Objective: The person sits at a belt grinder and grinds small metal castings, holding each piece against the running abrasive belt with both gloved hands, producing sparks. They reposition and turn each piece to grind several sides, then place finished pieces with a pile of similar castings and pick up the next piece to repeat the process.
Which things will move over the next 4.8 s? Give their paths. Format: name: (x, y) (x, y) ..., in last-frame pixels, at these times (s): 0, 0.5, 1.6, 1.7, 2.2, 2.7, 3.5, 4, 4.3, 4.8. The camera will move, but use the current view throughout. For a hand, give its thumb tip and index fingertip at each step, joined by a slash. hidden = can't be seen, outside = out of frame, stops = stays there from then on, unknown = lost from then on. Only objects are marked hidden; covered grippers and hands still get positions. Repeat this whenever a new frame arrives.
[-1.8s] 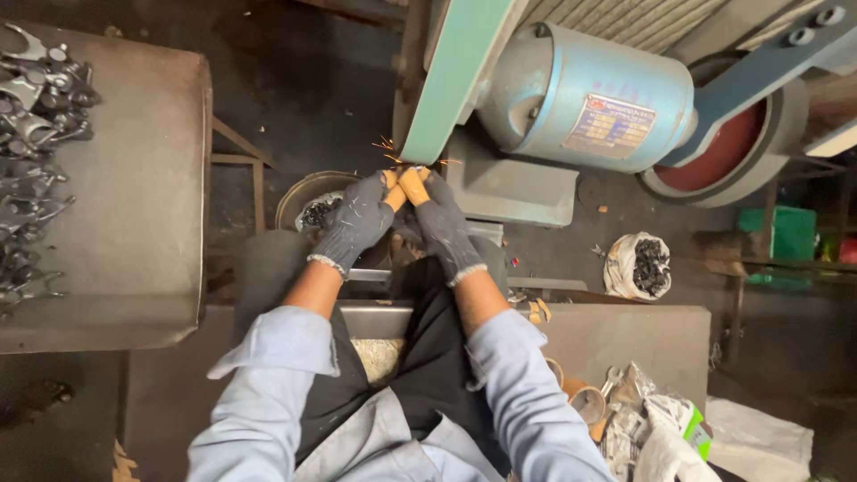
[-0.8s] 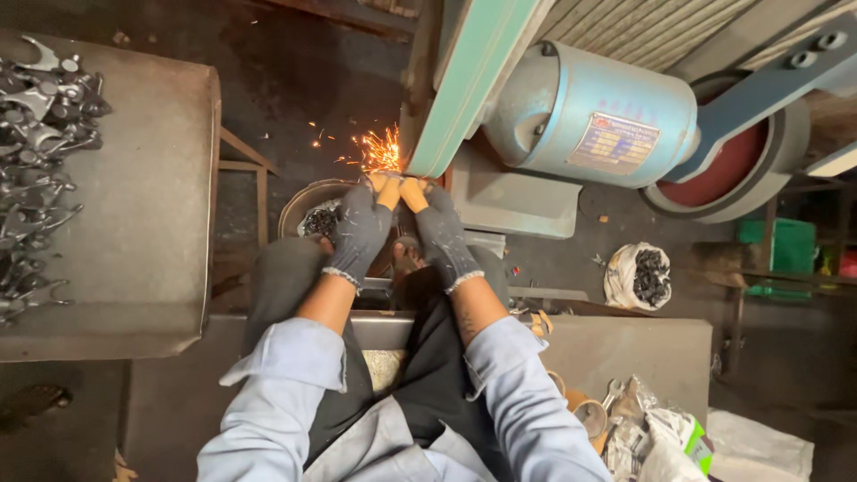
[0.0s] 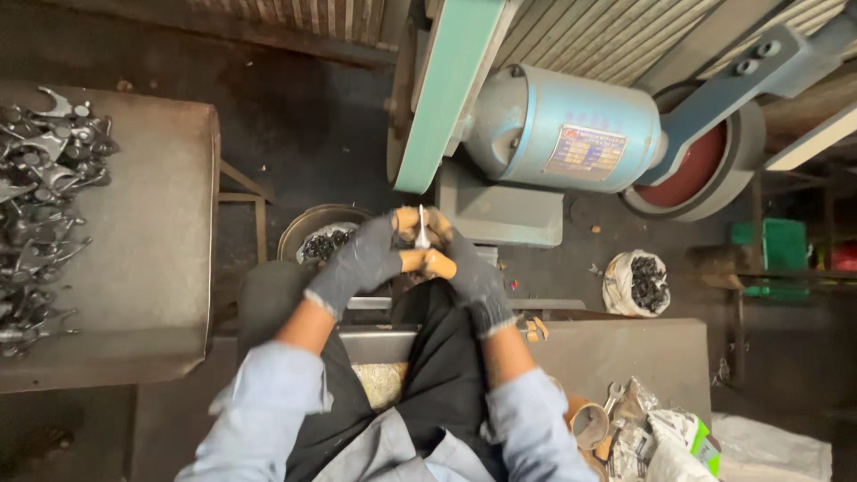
forked metal casting: (422, 233) (418, 243) (408, 227) (413, 225) (435, 203) (398, 221) hidden hidden hidden hidden
forked metal casting: hidden hidden hidden hidden hidden hidden (392, 276) (398, 261) (398, 206) (419, 209)
left hand: (424, 256)/(426, 224) (411, 260)/(416, 224) (405, 228)/(417, 226) (396, 228)/(407, 227) (425, 225)/(428, 237) (267, 208)/(262, 193) (388, 298)/(375, 259) (375, 278)/(372, 263) (395, 226)/(385, 227) (403, 222)/(403, 212)
right hand: (416, 250)/(410, 225) (399, 250)/(403, 227) (407, 247)/(401, 229) (410, 235)/(403, 223) (444, 205)/(427, 204) (445, 221)/(443, 207) (415, 273)/(401, 264) (415, 241)/(395, 256) (410, 212)/(393, 210) (424, 211)/(414, 217)

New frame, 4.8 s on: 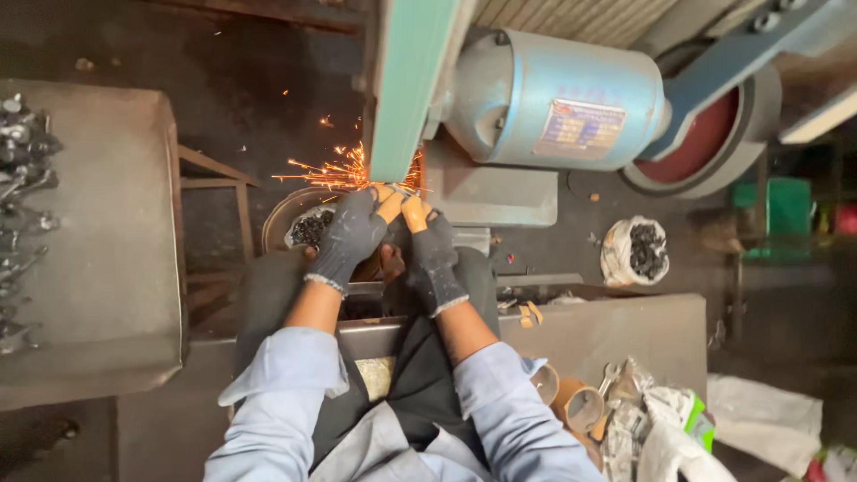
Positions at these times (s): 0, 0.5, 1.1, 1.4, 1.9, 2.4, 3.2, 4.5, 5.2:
forked metal casting: (403, 191) (407, 216) (383, 188) (387, 195) (378, 183) (392, 224) (400, 229) (386, 189) (412, 188)
left hand: (387, 206)/(386, 195) (398, 233)/(401, 213) (383, 215)/(380, 201) (387, 211)/(378, 194) (373, 197)/(372, 186) (391, 248)/(392, 203) (399, 257)/(389, 211) (374, 226)/(365, 213) (382, 208)/(374, 191)
right hand: (408, 194)/(398, 200) (411, 219)/(422, 192) (393, 187)/(386, 188) (397, 198)/(380, 193) (391, 190)/(385, 194) (390, 235)/(393, 213) (392, 247)/(398, 216) (383, 199)/(381, 192) (425, 186)/(420, 175)

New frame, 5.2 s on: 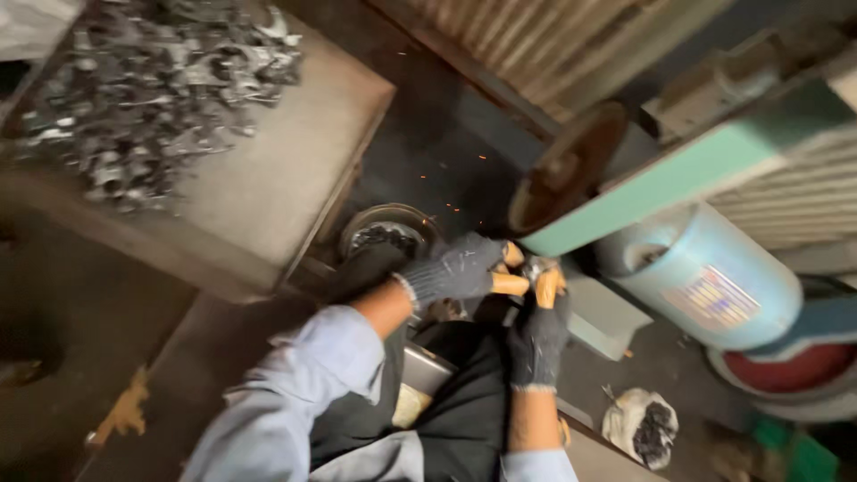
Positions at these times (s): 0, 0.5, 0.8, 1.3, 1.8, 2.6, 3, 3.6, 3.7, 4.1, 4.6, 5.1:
forked metal casting: hidden (306, 143) (467, 293) (487, 251) (519, 259) (505, 253) (512, 257) (506, 256) (519, 264) (506, 294) (502, 261) (498, 320)
left hand: (507, 272)/(505, 254) (319, 162)/(298, 131) (446, 304)/(451, 287) (488, 265)/(490, 259) (511, 265)/(514, 258) (488, 268)/(494, 257) (503, 272)/(497, 260) (490, 264)/(493, 253) (508, 273)/(508, 264) (494, 315)/(519, 278) (493, 276)/(503, 273) (502, 349)/(519, 302)
right hand: (546, 273)/(542, 262) (416, 324)/(425, 297) (475, 305)/(467, 287) (501, 258)/(489, 249) (529, 268)/(520, 263) (506, 262)/(506, 263) (522, 269)/(502, 256) (513, 264)/(501, 260) (528, 279)/(514, 269) (496, 311)/(514, 299) (483, 275)/(486, 268) (482, 345)/(502, 318)

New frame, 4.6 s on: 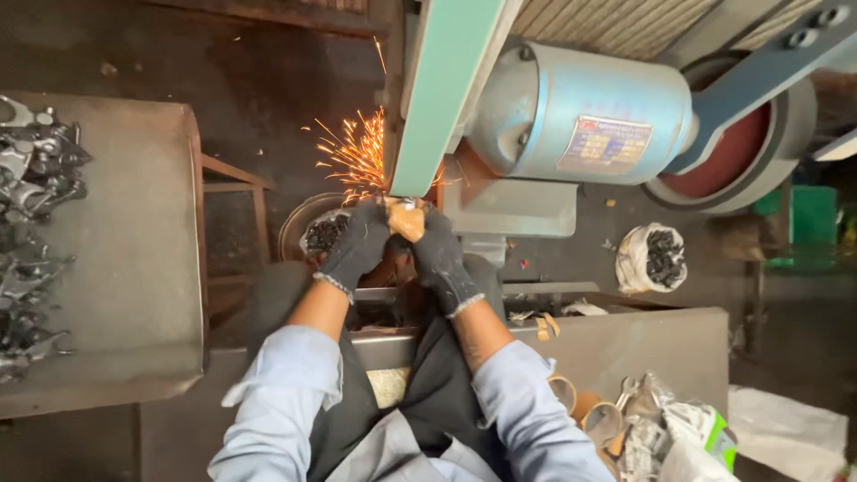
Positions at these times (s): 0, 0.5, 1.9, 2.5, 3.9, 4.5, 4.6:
forked metal casting: (406, 205) (417, 269) (408, 198) (434, 205) hidden hidden hidden
forked metal casting: hidden hidden hidden hidden (388, 198) (407, 194) (424, 193)
left hand: (406, 223)/(415, 215) (433, 294)/(425, 242) (397, 227)/(397, 223) (335, 225)/(320, 197) (388, 226)/(380, 217) (402, 213)/(403, 203) (417, 202)/(419, 191)
right hand: (392, 229)/(395, 220) (417, 297)/(422, 264) (419, 209)/(406, 203) (459, 206)/(454, 187) (402, 198)/(378, 199) (422, 205)/(421, 197) (433, 199)/(432, 191)

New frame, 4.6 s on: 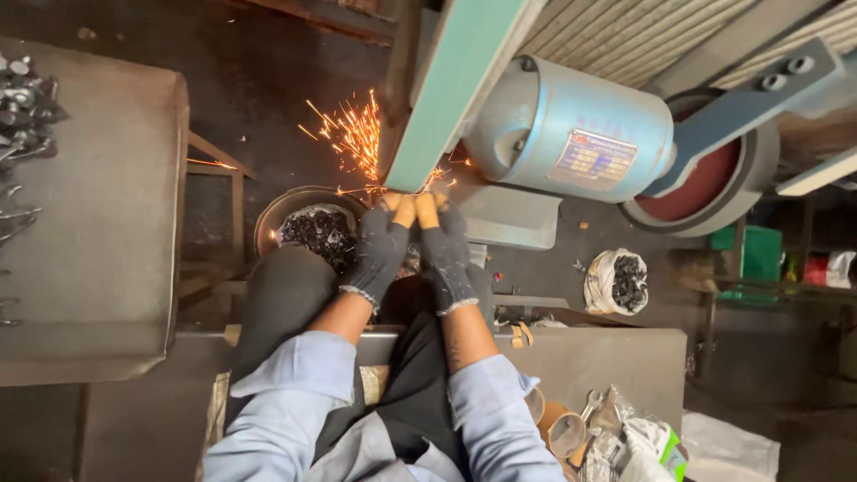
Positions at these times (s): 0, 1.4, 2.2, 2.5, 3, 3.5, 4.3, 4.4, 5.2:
forked metal casting: (414, 194) (399, 206) (400, 231) (412, 223) (408, 241) (406, 227) (400, 221) (398, 199) (429, 208)
left hand: (406, 202)/(409, 191) (394, 217)/(396, 204) (397, 252)/(401, 214) (411, 243)/(422, 229) (397, 259)/(403, 228) (408, 248)/(414, 239) (395, 249)/(403, 225) (385, 235)/(395, 221) (375, 217)/(372, 196)
right hand: (422, 200)/(421, 193) (408, 208)/(402, 197) (401, 241)/(397, 228) (398, 245)/(395, 219) (391, 260)/(398, 226) (397, 254)/(400, 228) (391, 230)/(387, 214) (393, 218)/(390, 206) (445, 197)/(435, 189)

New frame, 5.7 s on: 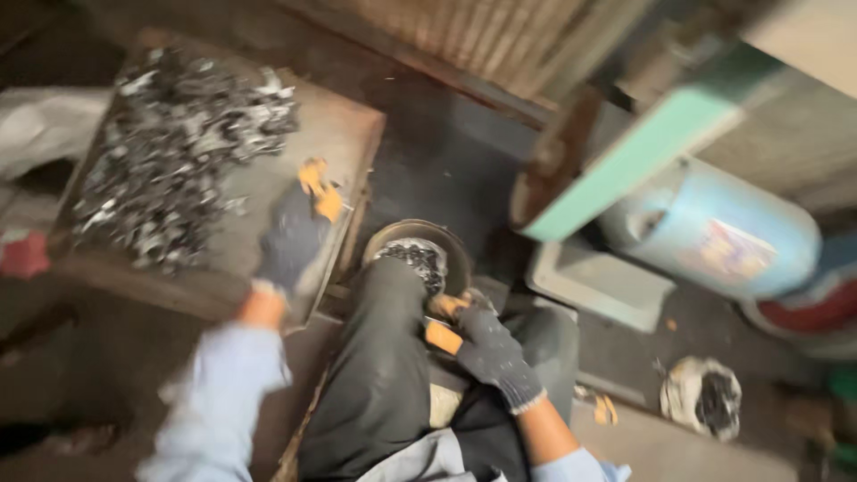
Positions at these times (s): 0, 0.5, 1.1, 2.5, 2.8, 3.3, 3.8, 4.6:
forked metal casting: (329, 191) (507, 259) (519, 251) (515, 245) (516, 249) (525, 253) (527, 275) (511, 301)
left hand: (330, 210)/(327, 191) (486, 280)/(479, 272) (510, 259)/(511, 253) (505, 263)/(497, 253) (501, 265)/(505, 253) (516, 267)/(510, 262) (523, 291)/(535, 278) (522, 326)/(531, 279)
right hand: (433, 331)/(436, 301) (521, 266)/(499, 263) (528, 258)/(524, 253) (528, 251)/(510, 242) (523, 257)/(516, 249) (538, 267)/(528, 259) (520, 298)/(523, 272) (507, 323)/(515, 292)

